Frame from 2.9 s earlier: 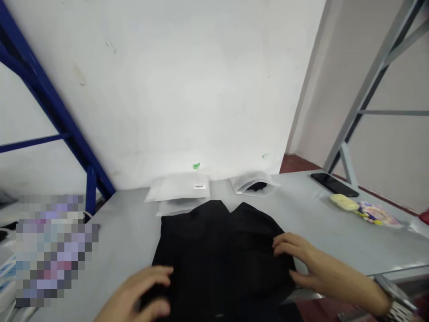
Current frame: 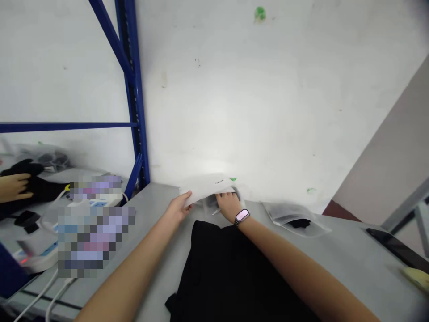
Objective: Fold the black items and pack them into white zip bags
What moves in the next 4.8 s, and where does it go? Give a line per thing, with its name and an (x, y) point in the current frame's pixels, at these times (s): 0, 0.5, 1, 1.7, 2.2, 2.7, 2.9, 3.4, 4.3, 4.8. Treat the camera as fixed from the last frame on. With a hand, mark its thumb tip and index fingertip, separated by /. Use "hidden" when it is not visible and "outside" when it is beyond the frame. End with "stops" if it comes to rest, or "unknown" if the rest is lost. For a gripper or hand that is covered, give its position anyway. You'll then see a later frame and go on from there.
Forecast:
white zip bag: (206, 187) (205, 191) (214, 190) (215, 205) (227, 202) stops
white zip bag: (212, 204) (218, 204) (238, 204) (267, 205) (267, 203) (274, 201) (276, 204) (275, 209) (292, 206) (292, 206)
white zip bag: hidden hidden hidden (265, 215) (274, 215) (298, 214) stops
black underwear: hidden hidden hidden hidden hidden (280, 201) (282, 202) (287, 205) (244, 231) (247, 236)
left hand: (188, 189)/(189, 190) (189, 189)/(190, 191) (194, 191)/(195, 193) (197, 200)/(191, 194) (206, 202)/(201, 198) (259, 286)/(247, 245) (271, 236)/(263, 214) (264, 203)/(274, 195) (248, 215)/(246, 210) (238, 210)/(233, 212)
right hand: (221, 202)/(216, 191) (225, 212)/(224, 194) unknown

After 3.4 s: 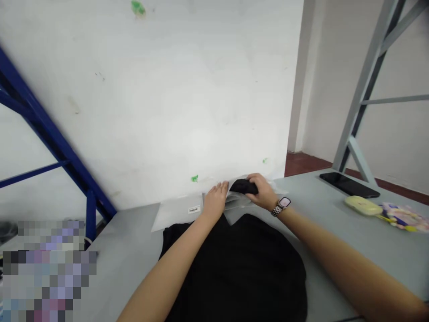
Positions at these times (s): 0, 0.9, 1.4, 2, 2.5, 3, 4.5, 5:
black underwear: (243, 187) (203, 231) (207, 234) (197, 180) (185, 221) (172, 262) (192, 272) (194, 261)
left hand: (221, 194)/(229, 183) (191, 218)/(194, 213) (183, 218)/(183, 219) (137, 161)/(131, 167) unknown
right hand: (246, 190)/(244, 183) (217, 213)/(214, 205) (228, 217)/(224, 218) (247, 140)/(240, 138) (196, 316)/(184, 292) (196, 219)/(190, 211) (280, 279)/(278, 278) (266, 302)/(270, 307)

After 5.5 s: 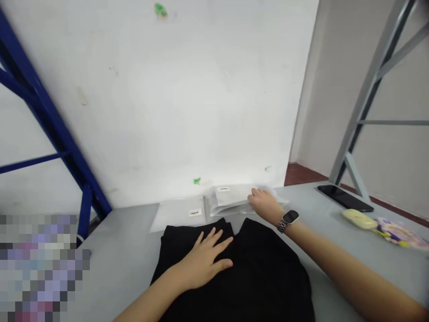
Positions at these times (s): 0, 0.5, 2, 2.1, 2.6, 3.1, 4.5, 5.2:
white zip bag: (236, 194) (208, 185) (149, 221) (149, 222) (168, 215) hidden hidden hidden
white zip bag: (228, 209) (228, 209) (205, 202) (204, 203) (215, 189) (183, 213) (177, 219) (177, 219)
black underwear: hidden hidden (204, 207) (204, 207) (222, 194) (217, 216) (207, 256) (184, 243)
left hand: (231, 263)/(232, 238) (176, 219)/(177, 210) (180, 223)/(172, 204) (179, 224)/(170, 205) (181, 206)/(186, 206) (163, 199)/(163, 200) (197, 222)/(197, 218) (115, 184)/(128, 186)
right hand: (253, 201)/(251, 202) (227, 188)/(229, 193) (210, 208)/(205, 195) (211, 209)/(206, 196) (224, 197)/(227, 189) (230, 222)/(228, 209) (234, 244)/(222, 222) (271, 217)/(276, 215)

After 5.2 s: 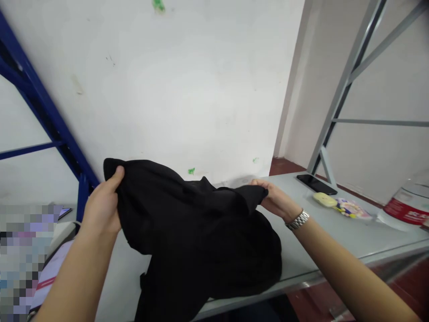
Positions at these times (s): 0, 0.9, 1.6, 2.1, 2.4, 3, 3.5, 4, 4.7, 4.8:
white zip bag: (246, 184) (246, 184) (241, 183) (226, 185) (201, 201) (183, 193) (175, 195) stops
black underwear: (184, 210) (219, 241) (215, 239) (215, 239) (215, 239) (215, 239) hidden hidden hidden hidden
black underwear: (249, 190) (249, 190) (244, 187) (237, 185) (220, 193) (238, 191) (225, 222) (222, 224) (203, 214) (216, 218)
left hand: (123, 166)/(133, 169) (181, 277)/(188, 267) (192, 247)/(190, 237) (183, 205)/(180, 186) (189, 205)/(194, 209) (176, 192)/(164, 180) (216, 257)/(227, 254) (214, 231)/(215, 224) (193, 209)/(171, 215) (206, 215)/(191, 218)
right hand: (253, 194)/(257, 192) (264, 203)/(267, 211) (249, 186)/(244, 183) (236, 189)/(234, 183) (225, 194)/(218, 187) (235, 194)/(236, 189) (236, 208)/(227, 200) (233, 218)/(225, 215) (230, 234)/(247, 182) (223, 228)/(223, 178)

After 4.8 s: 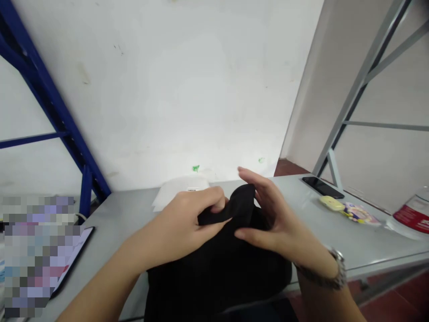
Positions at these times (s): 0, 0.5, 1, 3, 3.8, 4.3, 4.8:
black underwear: (231, 219) (251, 206) (252, 185) (222, 241) (224, 253) (224, 256) (223, 249)
left hand: (220, 215)/(206, 217) (185, 226)/(190, 220) (145, 162)/(153, 163) (189, 226)/(187, 228) unknown
right hand: (238, 229)/(239, 177) (293, 162)/(295, 165) (278, 142)/(280, 145) (261, 234)/(252, 227) (293, 264)/(277, 258) (283, 245)/(279, 250) (270, 233)/(278, 248)

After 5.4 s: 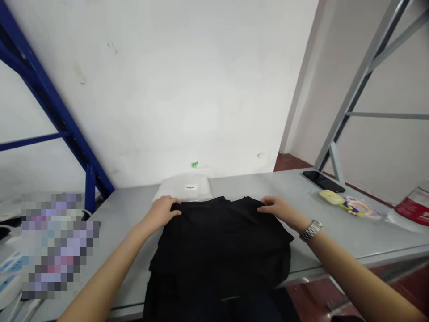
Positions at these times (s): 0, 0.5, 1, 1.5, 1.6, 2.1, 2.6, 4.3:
black underwear: (221, 237) (223, 239) (224, 240) (223, 241) (217, 241) (211, 241) (205, 242) (205, 248)
left hand: (181, 207)/(181, 203) (155, 257)/(171, 249) (194, 268)/(203, 243) (194, 271)/(201, 245) stops
right hand: (257, 207)/(259, 208) (281, 227)/(285, 232) (274, 237)/(272, 230) (266, 212)/(271, 210) (249, 211)/(251, 207) (237, 228)/(250, 215) (232, 224)/(229, 208) (210, 238)/(210, 221)

